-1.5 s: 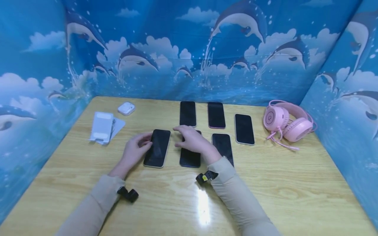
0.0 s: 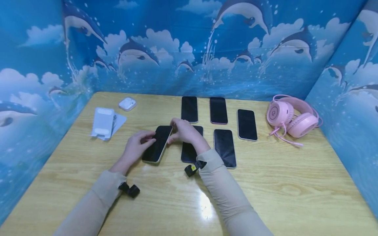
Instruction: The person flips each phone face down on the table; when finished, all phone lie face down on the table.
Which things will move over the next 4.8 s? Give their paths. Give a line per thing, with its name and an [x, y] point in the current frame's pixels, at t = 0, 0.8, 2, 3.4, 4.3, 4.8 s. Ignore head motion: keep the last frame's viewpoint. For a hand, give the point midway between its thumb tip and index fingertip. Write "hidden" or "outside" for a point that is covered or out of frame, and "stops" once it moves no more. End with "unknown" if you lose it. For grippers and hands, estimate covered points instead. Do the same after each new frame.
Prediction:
left hand: [154, 136] [154, 133] [149, 137] [183, 139] [185, 144] [185, 144]
right hand: [168, 134] [158, 124] [162, 133] [199, 130] stops

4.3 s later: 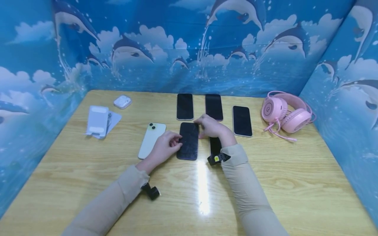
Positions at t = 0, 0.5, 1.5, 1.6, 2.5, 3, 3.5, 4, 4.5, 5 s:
blue phone: [188, 141] [188, 142] [184, 135] [182, 136] [176, 137] [176, 137] [176, 137] [176, 136] [181, 139] [184, 141]
left hand: [181, 141] [180, 141] [180, 137] [180, 136] [173, 128] [171, 127] [172, 127] [170, 127] [173, 131] [175, 136]
right hand: [195, 129] [195, 130] [186, 121] [184, 120] [180, 124] [180, 125] [180, 124] [180, 125] [183, 126] [184, 128]

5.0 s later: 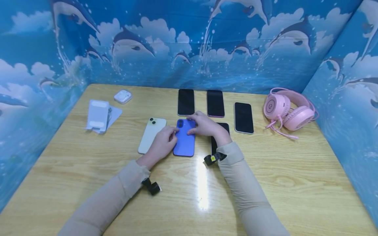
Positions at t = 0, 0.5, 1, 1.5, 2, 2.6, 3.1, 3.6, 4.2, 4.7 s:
white phone: [222, 133] [222, 133] [222, 133] [222, 133] [222, 133] [225, 144] [224, 143] [223, 141] [222, 135] [217, 137]
left hand: [176, 132] [177, 134] [178, 134] [209, 143] [217, 147] [218, 150] [218, 150] [219, 149] [219, 146] [216, 141]
right hand: [186, 125] [186, 125] [207, 121] [225, 125] [227, 127] [226, 130] [227, 131] [229, 127] [222, 120] [215, 122]

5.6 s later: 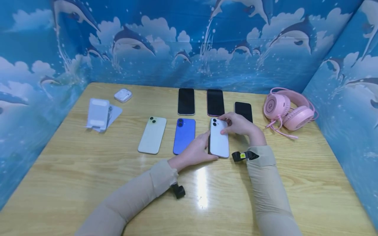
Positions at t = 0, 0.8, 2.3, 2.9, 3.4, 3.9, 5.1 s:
white phone: [219, 138] [220, 139] [225, 143] stops
left hand: [216, 143] [216, 145] [239, 119] [240, 119] [239, 122] [238, 122] [240, 114]
right hand: [219, 125] [219, 126] [249, 114] [249, 116] [249, 119] [249, 119] [241, 107]

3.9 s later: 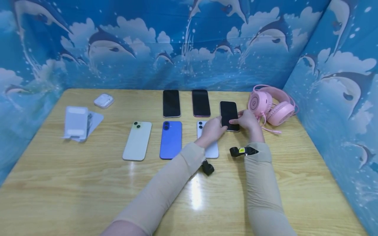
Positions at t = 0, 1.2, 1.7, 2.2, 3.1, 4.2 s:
white phone: [230, 116] [223, 110] [221, 112] [225, 113] [228, 116] [228, 117]
left hand: [223, 121] [224, 113] [222, 117] [223, 119] [222, 124] [176, 95]
right hand: [234, 118] [225, 107] [223, 113] [228, 115] [232, 119] [202, 106]

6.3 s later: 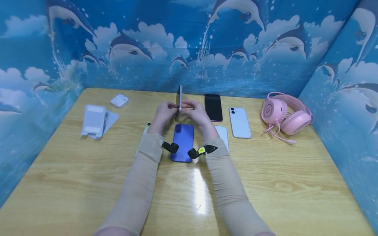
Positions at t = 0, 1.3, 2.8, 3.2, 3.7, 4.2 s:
pink phone: [213, 108] [213, 108] [212, 108] [207, 108] [207, 107] [202, 103]
left hand: [176, 107] [167, 113] [200, 116] stops
right hand: [180, 105] [182, 113] [216, 115] [211, 116] [214, 110] [206, 105]

